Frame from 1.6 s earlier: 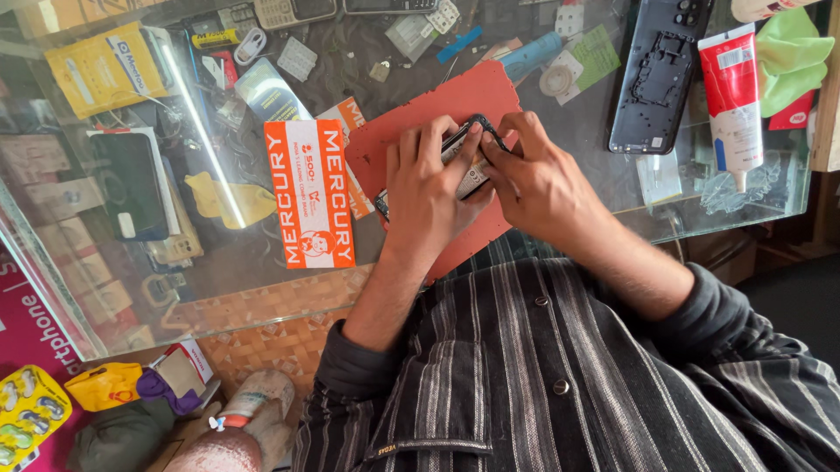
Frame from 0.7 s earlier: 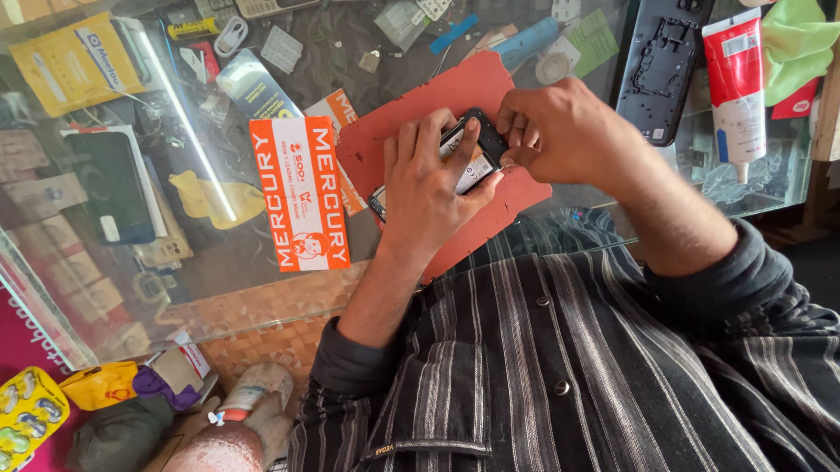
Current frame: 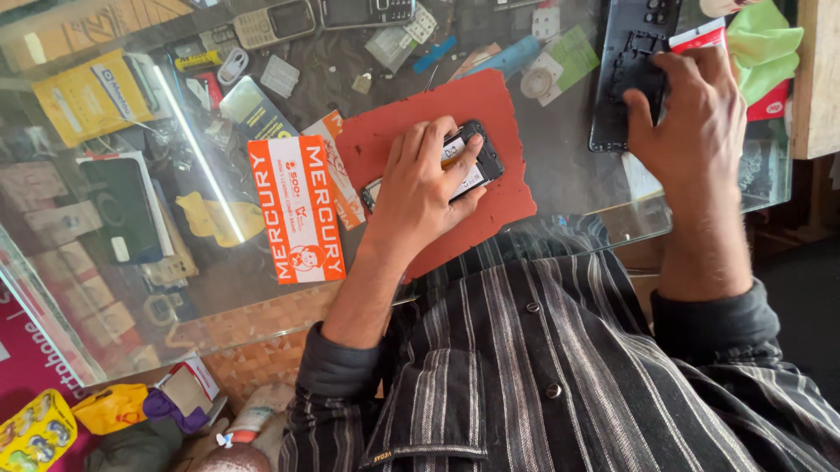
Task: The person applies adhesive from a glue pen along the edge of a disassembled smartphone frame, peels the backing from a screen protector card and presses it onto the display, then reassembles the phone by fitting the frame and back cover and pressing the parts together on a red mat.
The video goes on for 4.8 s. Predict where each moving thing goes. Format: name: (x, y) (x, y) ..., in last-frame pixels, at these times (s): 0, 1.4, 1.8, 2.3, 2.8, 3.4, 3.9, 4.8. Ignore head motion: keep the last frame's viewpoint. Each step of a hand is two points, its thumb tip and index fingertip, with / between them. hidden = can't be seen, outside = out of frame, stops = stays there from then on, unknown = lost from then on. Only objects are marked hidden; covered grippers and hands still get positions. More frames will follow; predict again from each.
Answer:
opened smartphone with exposed battery: (440, 170) (461, 157) (469, 156) stops
black plastic inner cover plate: (635, 68) (473, 144) (445, 158) (438, 173) (422, 179) (422, 180) (420, 176) (428, 176)
left hand: (475, 193)/(476, 141) (426, 205)/(393, 164) (407, 202)/(406, 185) (380, 209)/(391, 181) (426, 211)/(418, 182) (420, 206)/(420, 184) (420, 208)/(416, 184) (430, 212)/(421, 180)
right hand: (634, 96)/(656, 60) (495, 174)/(488, 180) (464, 202)/(446, 187) (469, 201)/(441, 154) (451, 210)/(426, 162) (447, 204)/(424, 147) (442, 202)/(424, 154) (416, 162)/(414, 130)

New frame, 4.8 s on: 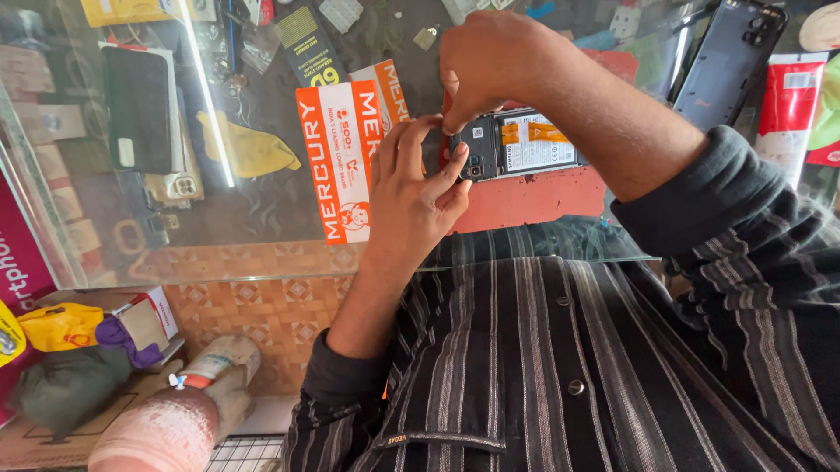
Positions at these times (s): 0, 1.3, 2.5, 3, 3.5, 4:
left hand: (462, 188)/(464, 152) (470, 183)/(451, 158) stops
right hand: (457, 134)/(462, 101) (487, 141)/(474, 111) (486, 156)/(469, 113) stops

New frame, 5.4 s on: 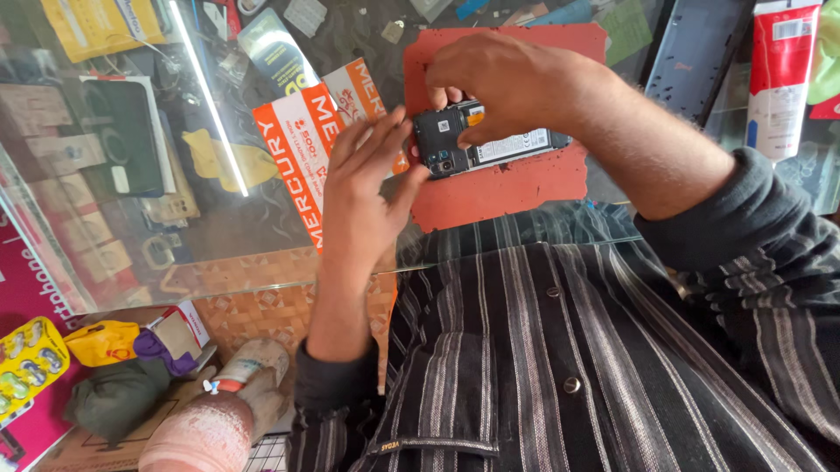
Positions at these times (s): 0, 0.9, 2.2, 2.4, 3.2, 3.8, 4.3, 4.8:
opened smartphone with exposed battery: (488, 136) (490, 130) (490, 128) (491, 127) (495, 136) (487, 131) (498, 123) (501, 118)
left hand: (417, 168)/(402, 126) (417, 172)/(419, 149) (433, 160)/(413, 132) (460, 170)/(420, 119) (471, 159)/(430, 112) (459, 184)/(405, 115) (469, 171)/(403, 99) (466, 173)/(401, 95)
right hand: (464, 144)/(444, 104) (469, 137)/(447, 99) (467, 132)/(447, 97) (469, 135)/(446, 95) (472, 147)/(451, 106) (478, 123)/(458, 97) (477, 127)/(446, 104) (468, 127)/(439, 102)

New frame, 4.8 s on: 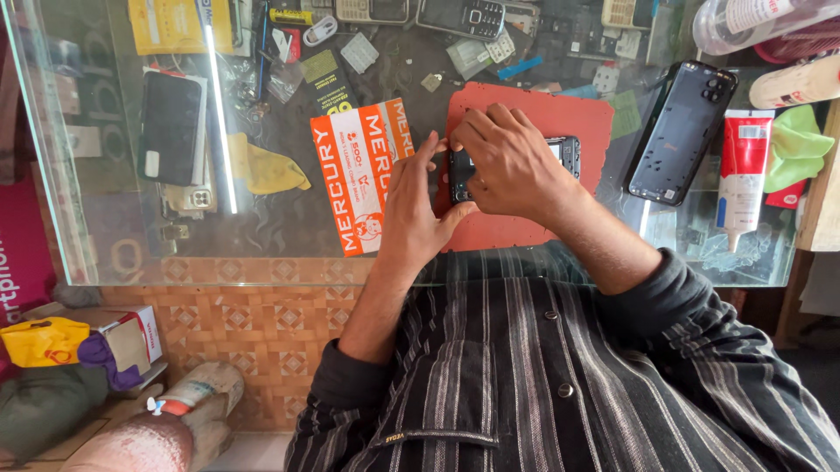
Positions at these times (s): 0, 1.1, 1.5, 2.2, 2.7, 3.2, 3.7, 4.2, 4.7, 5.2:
black plastic inner cover plate: (465, 173) (468, 175) (468, 174) (468, 175) (470, 176) (467, 174) (466, 176) (468, 177) (476, 153) (489, 158)
orange and white Mercury card: (362, 178) (362, 178) (362, 178) (362, 178) (362, 178) (358, 165) (350, 166) (356, 174) stops
left hand: (476, 211)/(432, 134) (477, 210)/(465, 150) (481, 212)/(466, 148) (469, 218)/(470, 150) (472, 216)/(472, 153) (459, 194)/(477, 162) (461, 200)/(477, 164) (438, 181)/(445, 136) (460, 170)/(462, 151) (491, 180)/(473, 141)
right hand: (484, 171)/(463, 146) (501, 258)/(490, 179) (503, 229)/(487, 175) (530, 196)/(539, 148) (518, 200)/(536, 150) (487, 201)/(499, 187) (484, 209)/(503, 200) (487, 219)/(480, 139) (471, 197)/(507, 120) (503, 155)/(499, 124)

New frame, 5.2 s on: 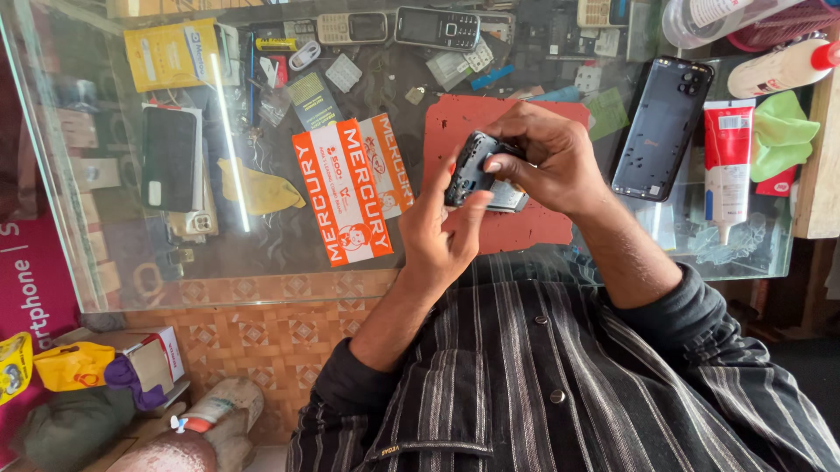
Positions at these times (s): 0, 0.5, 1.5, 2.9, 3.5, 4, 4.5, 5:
opened smartphone with exposed battery: (491, 176) (485, 167) (516, 182) (484, 182) (463, 166) (486, 191) stops
black plastic inner cover plate: (472, 167) (479, 134) (515, 164) (477, 163) (444, 142) (446, 188) (441, 186) (438, 193)
left hand: (476, 188)/(455, 151) (471, 163)/(469, 127) (493, 189)/(502, 164) (485, 171)/(464, 152) (452, 146)/(430, 128) (457, 198)/(433, 160) (452, 194)/(441, 176) (447, 189)/(440, 180)
right hand: (487, 162)/(481, 132) (497, 143)/(504, 97) (532, 158)/(537, 129) (525, 171)/(516, 146) (492, 190)/(510, 115) (514, 232)/(509, 155) (660, 155)/(666, 143) (663, 129)/(671, 115)

